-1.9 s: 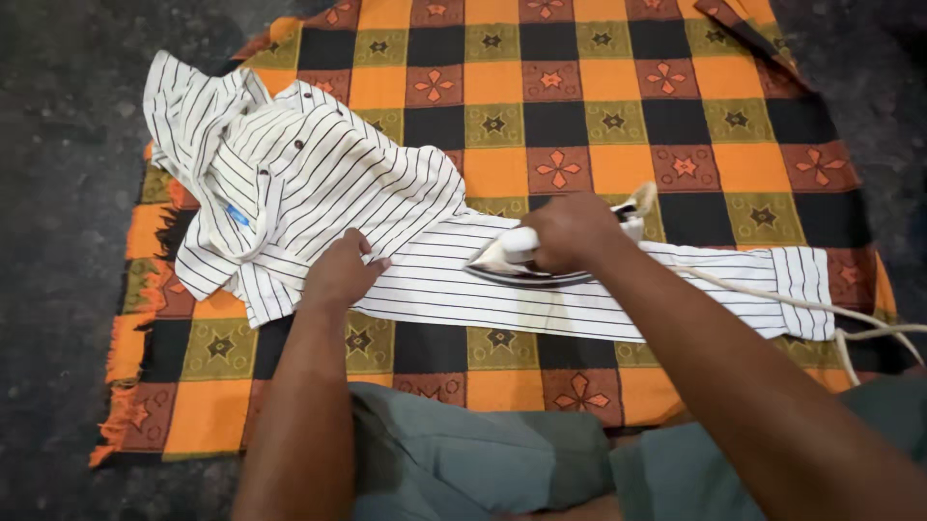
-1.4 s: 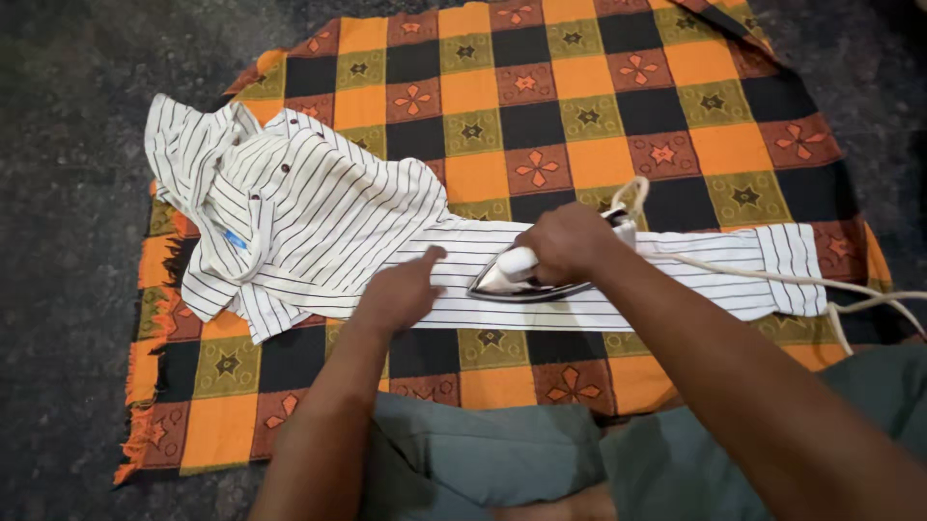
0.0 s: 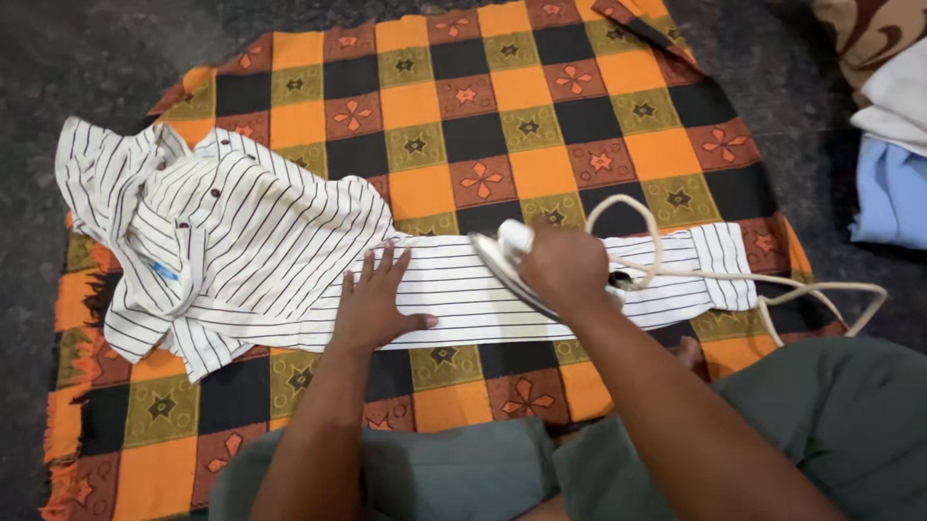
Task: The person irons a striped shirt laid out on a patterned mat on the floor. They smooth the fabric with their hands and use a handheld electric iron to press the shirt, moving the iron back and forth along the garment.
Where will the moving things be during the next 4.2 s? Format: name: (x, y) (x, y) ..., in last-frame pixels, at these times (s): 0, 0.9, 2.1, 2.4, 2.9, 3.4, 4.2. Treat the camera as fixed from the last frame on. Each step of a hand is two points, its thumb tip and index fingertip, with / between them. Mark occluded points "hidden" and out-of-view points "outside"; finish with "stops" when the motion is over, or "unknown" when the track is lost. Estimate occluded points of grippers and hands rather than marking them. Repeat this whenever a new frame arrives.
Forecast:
white electric iron: (539, 275) (553, 294) (548, 290) (543, 281) (543, 282) (563, 306) (733, 211)
left hand: (437, 327)/(405, 250) (443, 340)/(426, 250) (443, 274)/(457, 245) (431, 334)/(461, 248) (431, 335)/(460, 242) (432, 329)/(463, 241) (427, 324)/(461, 242)
right hand: (510, 247)/(535, 233) (527, 238)/(544, 259) (525, 241)/(545, 251) (525, 229)/(560, 219) (523, 231)/(558, 214) (544, 267)/(573, 255) (704, 163)/(735, 136)

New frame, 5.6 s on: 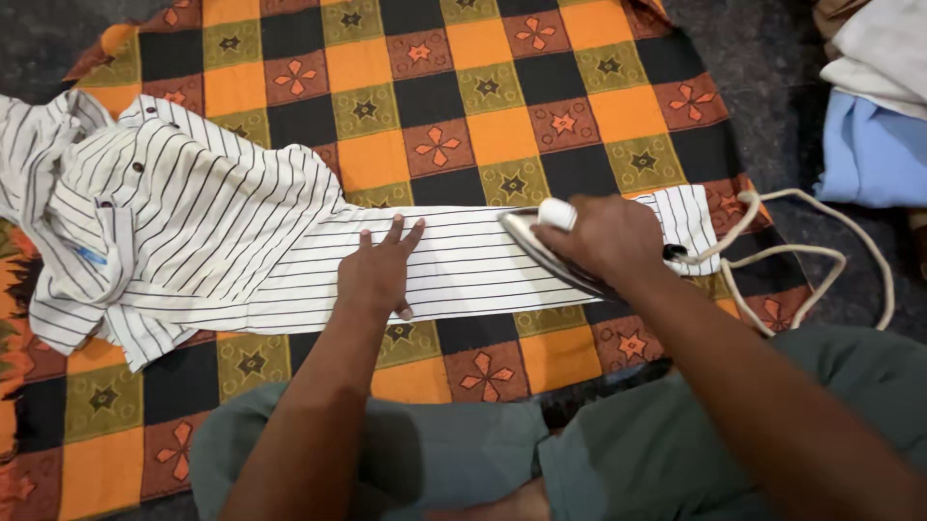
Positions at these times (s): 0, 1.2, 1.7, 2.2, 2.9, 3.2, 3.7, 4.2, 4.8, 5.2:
white electric iron: (579, 253) (598, 224) (609, 251) (611, 265) (600, 256) (577, 259) (558, 236) (552, 272) (542, 270) (532, 241)
left hand: (401, 321)/(421, 219) (407, 322)/(419, 220) (407, 325)/(417, 222) (425, 331)/(415, 221) (429, 330)/(419, 223) (430, 329)/(423, 226) (351, 339)/(346, 235) (350, 340)/(345, 235) (353, 338)/(349, 235) (353, 334)/(350, 229)
right hand: (533, 231)/(577, 218) (556, 224)/(588, 203) (578, 264)/(589, 245) (585, 284)/(582, 260) (572, 277)/(581, 249) (544, 274)/(554, 245) (517, 228)/(557, 210) (526, 298)/(531, 272) (509, 279)/(528, 258) (492, 240)/(522, 218)

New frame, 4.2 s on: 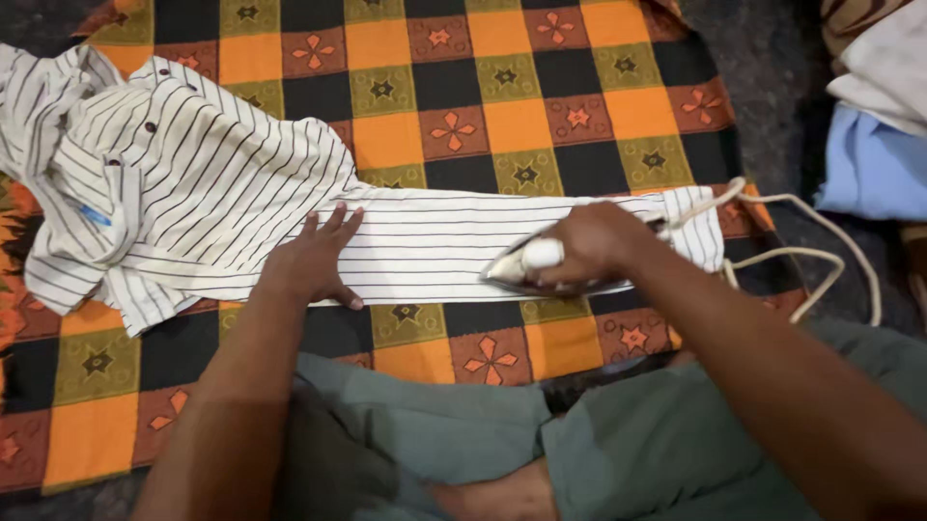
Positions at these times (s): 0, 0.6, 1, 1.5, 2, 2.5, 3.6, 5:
white electric iron: (565, 260) (555, 258) (547, 229) (537, 216) (489, 268) (484, 234) (567, 243) (670, 233)
left hand: (357, 314)/(360, 210) (360, 313)/(364, 211) (361, 309)/(365, 205) (359, 309)/(361, 205) (342, 314)/(328, 206) (344, 314)/(329, 208) (314, 283)/(345, 206) (574, 249)/(561, 203)
right hand: (537, 284)/(543, 259) (523, 264)/(541, 245) (508, 225)/(538, 206) (496, 217)/(517, 194) (457, 286)/(476, 259) (441, 228)/(481, 212) (533, 258)/(535, 235) (645, 250)/(643, 228)

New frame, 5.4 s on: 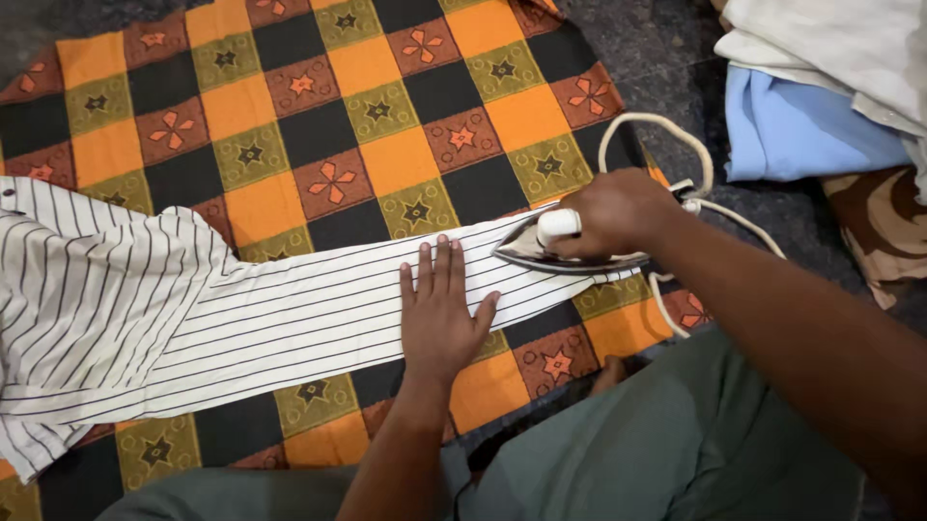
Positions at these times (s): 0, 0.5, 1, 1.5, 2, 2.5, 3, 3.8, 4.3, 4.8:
white electric iron: (582, 236) (586, 203) (606, 249) (597, 268) (569, 240) (539, 269) (526, 287) (523, 244) (605, 84) (585, 64)
left hand: (495, 291)/(452, 243) (495, 290)/(453, 243) (488, 289)/(449, 243) (425, 304)/(412, 250) (402, 317)/(391, 265) (404, 318)/(395, 266) (403, 319)/(393, 269) (399, 321)/(390, 269) (394, 325)/(387, 273) (388, 326)/(381, 273)
right hand: (554, 253)/(572, 230) (553, 216)/(578, 197) (574, 260)/(584, 238) (580, 283)/(579, 259) (559, 242)/(582, 224) (536, 283)/(548, 253) (551, 313)/(534, 282) (507, 255)/(521, 223) (619, 69)/(642, 59) (619, 88)/(622, 71)

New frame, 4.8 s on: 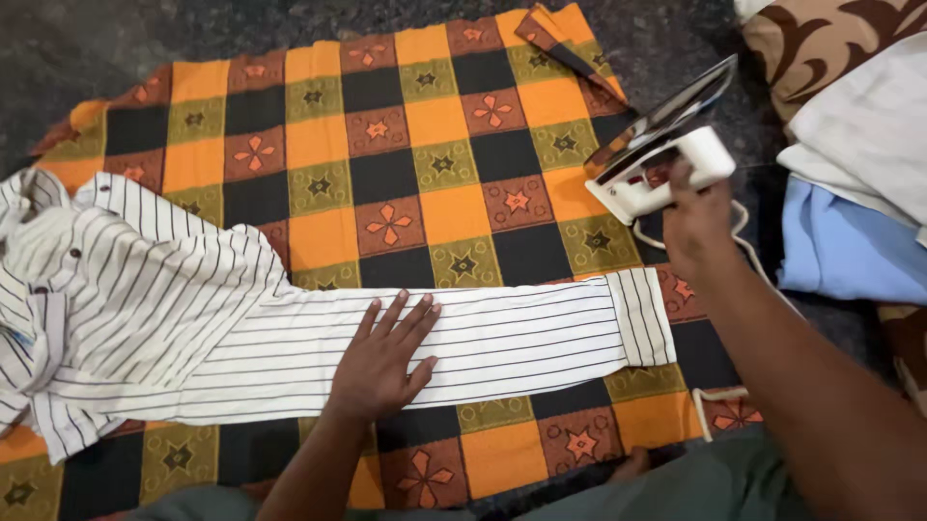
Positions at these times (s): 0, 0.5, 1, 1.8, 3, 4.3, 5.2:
white electric iron: (666, 152) (582, 192) stops
white striped shirt: (188, 318) (188, 318) (222, 294) (205, 295) (164, 309) (355, 324) (361, 329)
left hand: (434, 358)/(436, 307) (433, 355)/(429, 306) (127, 317)/(116, 299) outside outside (221, 306)/(223, 264) (212, 300)/(203, 295)
right hand: (684, 167)/(688, 152) (613, 246)/(629, 216) (583, 300)/(565, 253) (569, 306)/(541, 275) (593, 202)/(586, 188) (502, 330)/(480, 287) (524, 292)/(523, 279)

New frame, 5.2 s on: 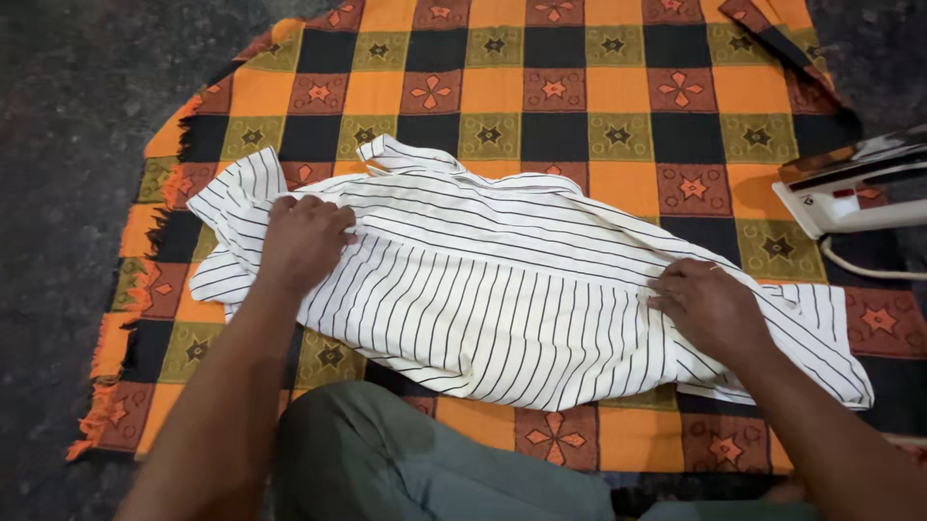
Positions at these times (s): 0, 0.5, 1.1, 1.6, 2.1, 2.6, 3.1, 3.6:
white striped shirt: (500, 297) (505, 296) (488, 288) (488, 250) (258, 43) outside (398, 230) (424, 253)
left hand: (355, 233)/(348, 225) (347, 216)/(334, 202) (352, 208)/(341, 196) (294, 153)/(274, 138) outside (142, 49)/(145, 56) (587, 471)/(565, 455) (604, 476)/(598, 474)
right hand: (654, 302)/(653, 288) (659, 305)/(664, 295) (633, 297)/(635, 295) (776, 195)/(769, 179) outside outside outside (707, 153)/(713, 140)

